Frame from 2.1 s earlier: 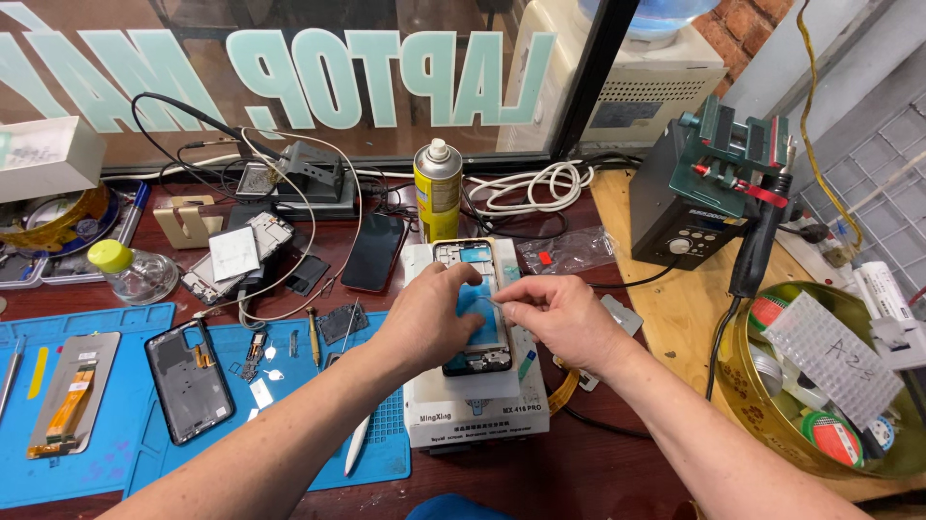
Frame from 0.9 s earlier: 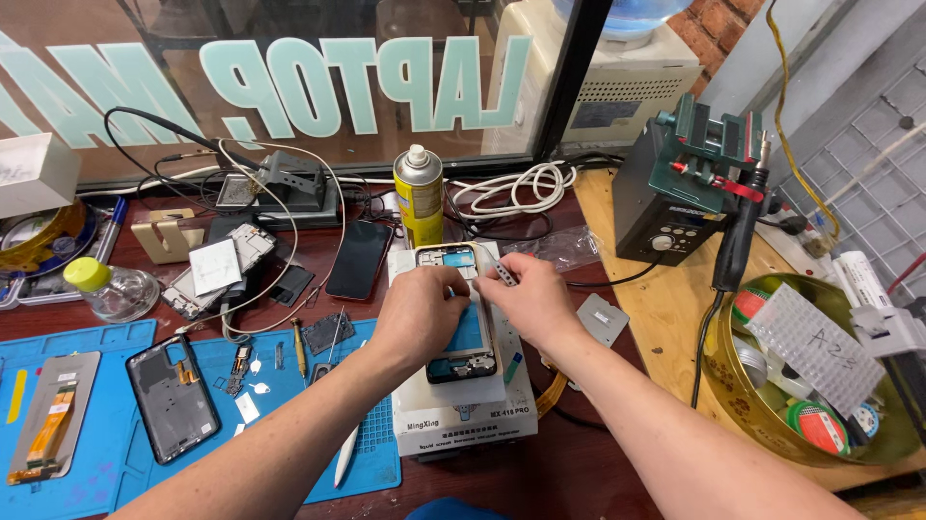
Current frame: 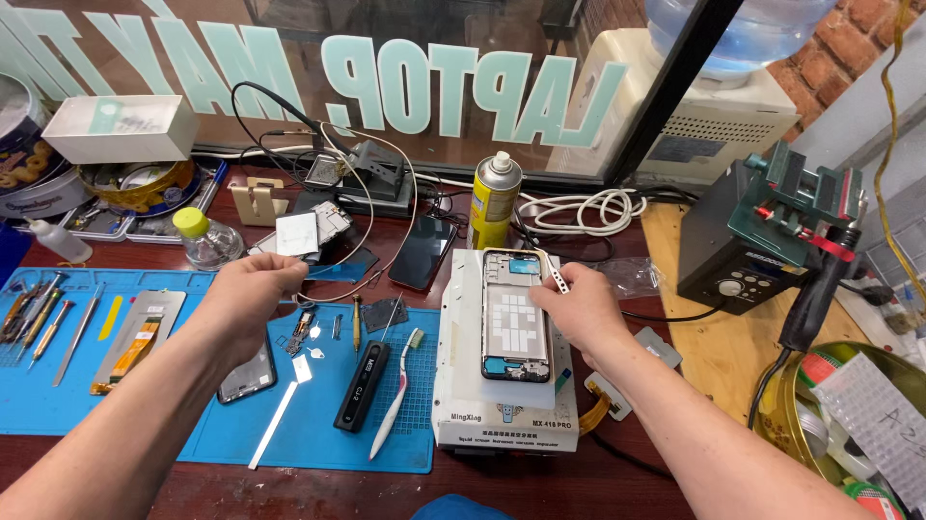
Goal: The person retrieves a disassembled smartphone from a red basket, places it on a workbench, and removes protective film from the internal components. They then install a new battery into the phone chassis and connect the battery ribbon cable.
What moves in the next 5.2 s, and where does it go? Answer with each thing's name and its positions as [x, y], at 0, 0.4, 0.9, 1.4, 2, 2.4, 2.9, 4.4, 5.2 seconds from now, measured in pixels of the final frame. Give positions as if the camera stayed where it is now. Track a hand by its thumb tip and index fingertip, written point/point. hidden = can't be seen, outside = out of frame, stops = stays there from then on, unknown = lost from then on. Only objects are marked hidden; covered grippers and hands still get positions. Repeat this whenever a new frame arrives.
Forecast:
metal tweezers: [553, 273] [565, 247] [649, 246] [631, 234] [516, 213] [527, 230] [559, 235] [572, 243] [558, 230]
large blue protective film: [342, 266] [388, 247] [603, 244] [594, 270] [594, 270] hidden hidden hidden hidden
phone battery: [297, 234] [297, 234] [297, 234] [297, 234] [303, 225] [301, 214] [484, 253] [496, 260] [513, 271]
left hand: [305, 269]/[307, 275] [371, 246]/[375, 252] [494, 201]/[482, 200] [406, 248]/[402, 248] [323, 243]/[273, 235] [304, 213]/[292, 213] [478, 254]/[489, 238] [502, 277]/[507, 250] [505, 267]/[528, 264]
right hand: [532, 295]/[545, 300] [555, 253]/[557, 282] [620, 251]/[629, 252] [631, 230]/[629, 246] [515, 222]/[520, 227] [528, 237]/[526, 254] [609, 206]/[586, 226] [552, 245]/[561, 242] [533, 230]/[546, 227]

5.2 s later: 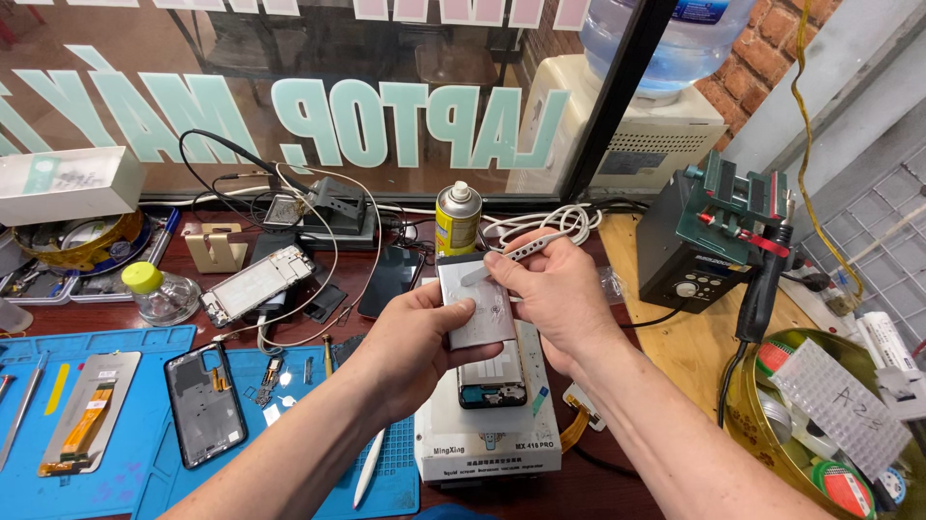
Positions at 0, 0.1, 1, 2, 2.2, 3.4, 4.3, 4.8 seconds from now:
metal tweezers: [517, 256] [516, 258] [534, 269] [524, 264] [529, 267] [534, 283] [529, 282] [515, 290]
phone battery: [476, 302] [477, 304] [485, 301] [493, 310] [491, 309] [493, 338] [489, 341] [487, 346]
left hand: [469, 297]/[491, 291] [470, 297]/[492, 292] [466, 275]/[493, 285] [471, 268]/[487, 288] [471, 268]/[483, 281] [457, 364]/[455, 309] [459, 390]/[449, 301] [459, 392]/[450, 302]
right hand: [493, 259]/[505, 254] [490, 260]/[502, 254] [503, 269]/[505, 291] [502, 272]/[508, 299] [502, 275]/[516, 304] [511, 300]/[516, 306] [508, 301]/[510, 307] [500, 318]/[501, 317]

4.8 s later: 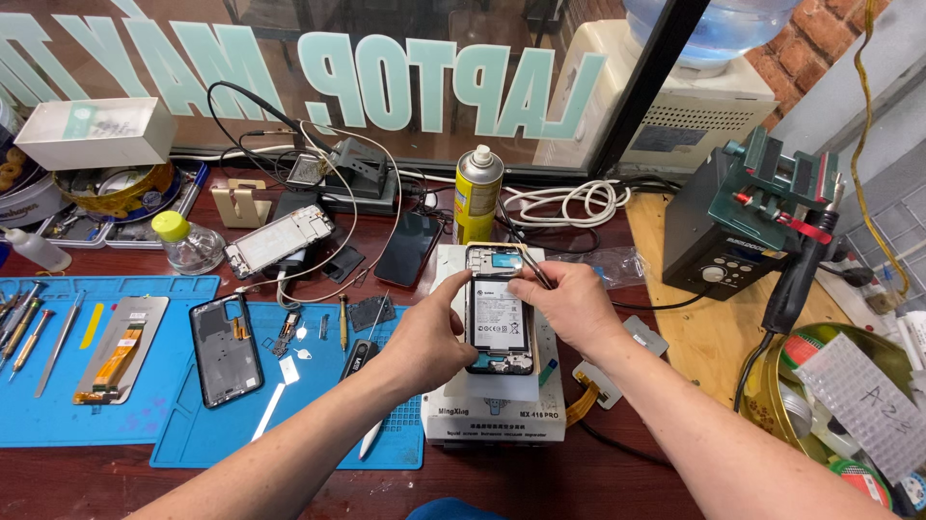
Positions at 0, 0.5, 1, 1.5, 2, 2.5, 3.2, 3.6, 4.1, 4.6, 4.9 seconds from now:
metal tweezers: [531, 261] [532, 266] [547, 294] [539, 299] [532, 304] [531, 302] [526, 305] [530, 290] [320, 335] [309, 333] [318, 322]
left hand: [467, 358]/[464, 270] [469, 353]/[478, 289] [481, 340]/[462, 286] [481, 339]/[466, 280] [489, 343]/[460, 276] [489, 343]/[463, 272] [480, 335]/[457, 270] [354, 353]/[354, 329] [312, 315]/[326, 330] [300, 307]/[322, 330] [311, 293]/[326, 317]
right hand: [513, 288]/[515, 288] [512, 288]/[519, 281] [515, 309]/[529, 300] [509, 316]/[528, 303] [505, 320]/[532, 302] [507, 320]/[532, 303] [503, 314]/[527, 298] [503, 300]/[527, 294] [317, 348]/[325, 345] [311, 344]/[321, 345] [311, 332]/[324, 333]

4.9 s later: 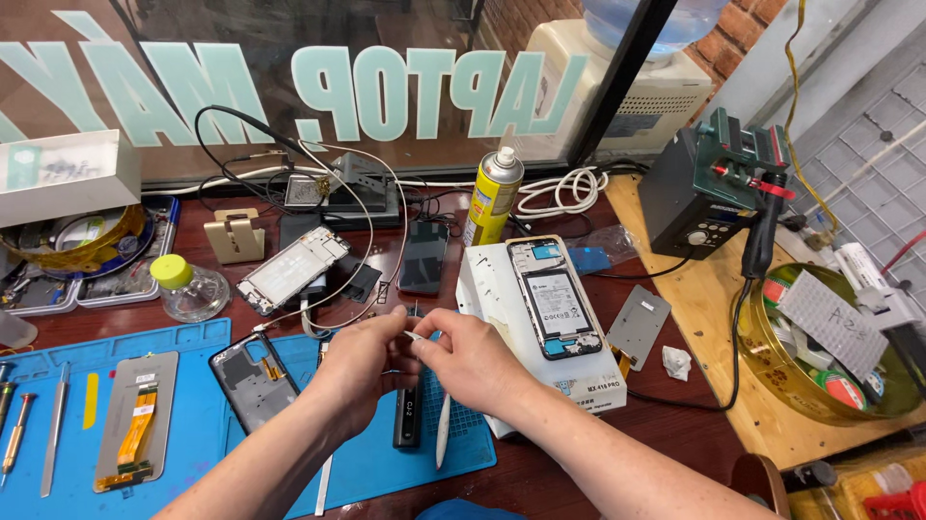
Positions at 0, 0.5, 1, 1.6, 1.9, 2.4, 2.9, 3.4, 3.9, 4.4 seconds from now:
phone chassis: [554, 296] [554, 296] [559, 297] [570, 291] [542, 282] [542, 285] [552, 288] [561, 292] stops
metal tweezers: [418, 338] [565, 279] [615, 307] [624, 291] [608, 280] [595, 230] [599, 231] [616, 235] stops
phone battery: [556, 302] [556, 302] [562, 303] [573, 294] [546, 288] [544, 292] [555, 295] [565, 299] stops
small blue protective film: [546, 251] [546, 251] [550, 251] [562, 242] [531, 225] [548, 229] [557, 231] [564, 234] [569, 235] [561, 234]
left hand: [401, 310]/[418, 332] [521, 356]/[507, 304] [552, 347]/[550, 339] [574, 321]/[572, 325] [546, 265]/[551, 261] [546, 259]/[551, 253] [562, 261]/[566, 252] [576, 266]/[581, 260] [580, 267]/[585, 259] [574, 266]/[578, 257]
right hand: [418, 348]/[423, 347] [569, 294]/[558, 286] [600, 323]/[603, 311] [603, 302]/[597, 306] [594, 280]/[580, 279] [603, 243]/[597, 220] [610, 248]/[602, 227] [628, 243]/[615, 231] [632, 246]/[620, 232] [631, 242]/[622, 225]

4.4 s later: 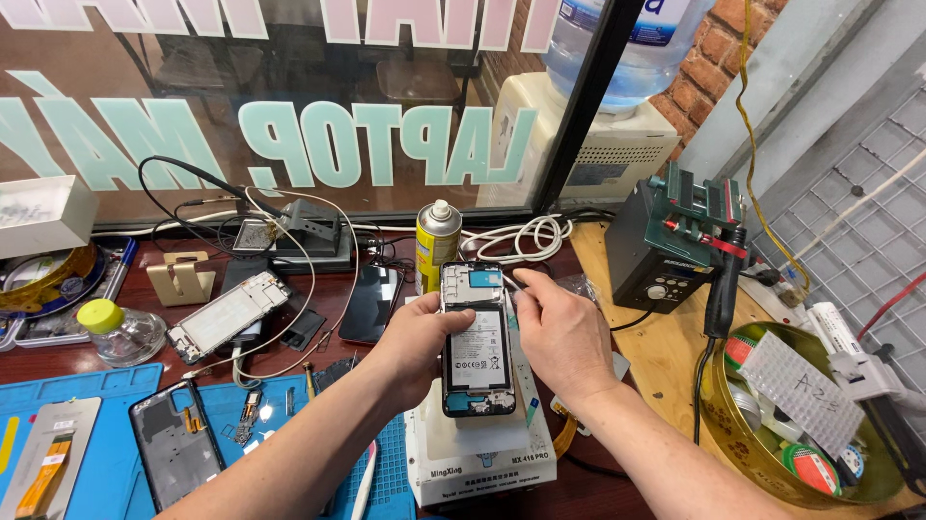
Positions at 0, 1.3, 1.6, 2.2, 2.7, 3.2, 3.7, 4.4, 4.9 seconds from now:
metal tweezers: [512, 285] [511, 289] [510, 290] [500, 286] [516, 276] [506, 284] [505, 286] [506, 285] [544, 272]
small blue protective film: [485, 279] [487, 282] [489, 281] [491, 287] [486, 276] [494, 280] [495, 284] [492, 279] [533, 277]
right hand: [521, 293]/[516, 275] [515, 298]/[513, 286] [515, 297]/[511, 282] [515, 296]/[507, 280] [521, 285]/[518, 280] [510, 294]/[512, 303] [511, 294]/[513, 301] [512, 297]/[513, 303] [549, 287]/[548, 292]

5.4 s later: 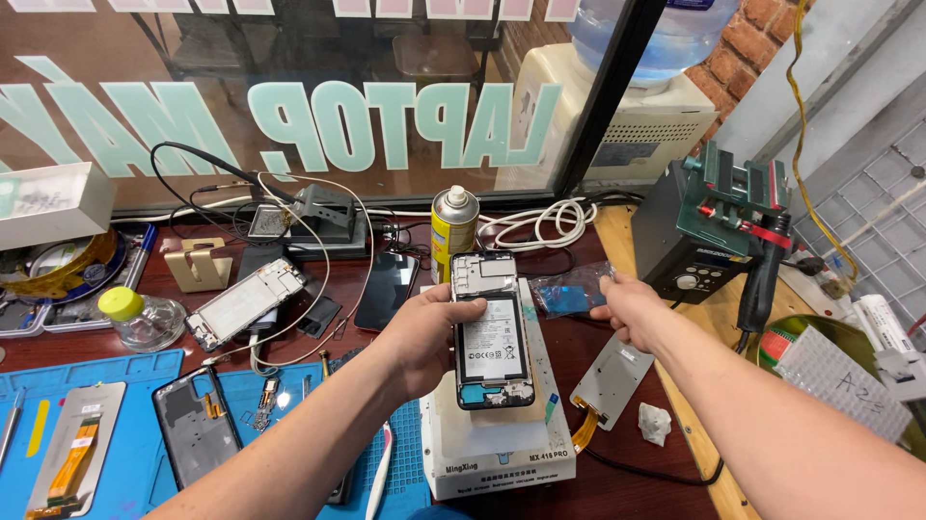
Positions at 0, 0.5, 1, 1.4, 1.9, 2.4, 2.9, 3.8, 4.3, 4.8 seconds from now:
phone chassis: [491, 329] [490, 327] [487, 309] [488, 286] [456, 265] [462, 262] [466, 263] [468, 268] [470, 277] [470, 284]
metal tweezers: [611, 273] [604, 282] [581, 274] [545, 281] [511, 312] [508, 329] [499, 332] [496, 325] [500, 328] [502, 335]
phone battery: [491, 338] [492, 336] [489, 315] [489, 290] [460, 267] [466, 266] [471, 268] [474, 271] [476, 280] [474, 287]
left hand: [483, 303]/[491, 296] [483, 299]/[492, 293] [472, 293]/[482, 280] [474, 284]/[493, 281] [448, 263]/[465, 261] [454, 265]/[466, 261] [462, 268]/[475, 261] [460, 268]/[479, 263] [460, 275]/[477, 279] [460, 285]/[475, 288]
right hand: [604, 283]/[600, 281] [593, 300]/[605, 275] [578, 277]/[567, 283] [527, 291]/[513, 296] [515, 326]/[503, 300] [504, 343]/[494, 321] [503, 343]/[493, 323] [505, 337]/[489, 315] [505, 334]/[493, 318] [504, 340]/[494, 324]

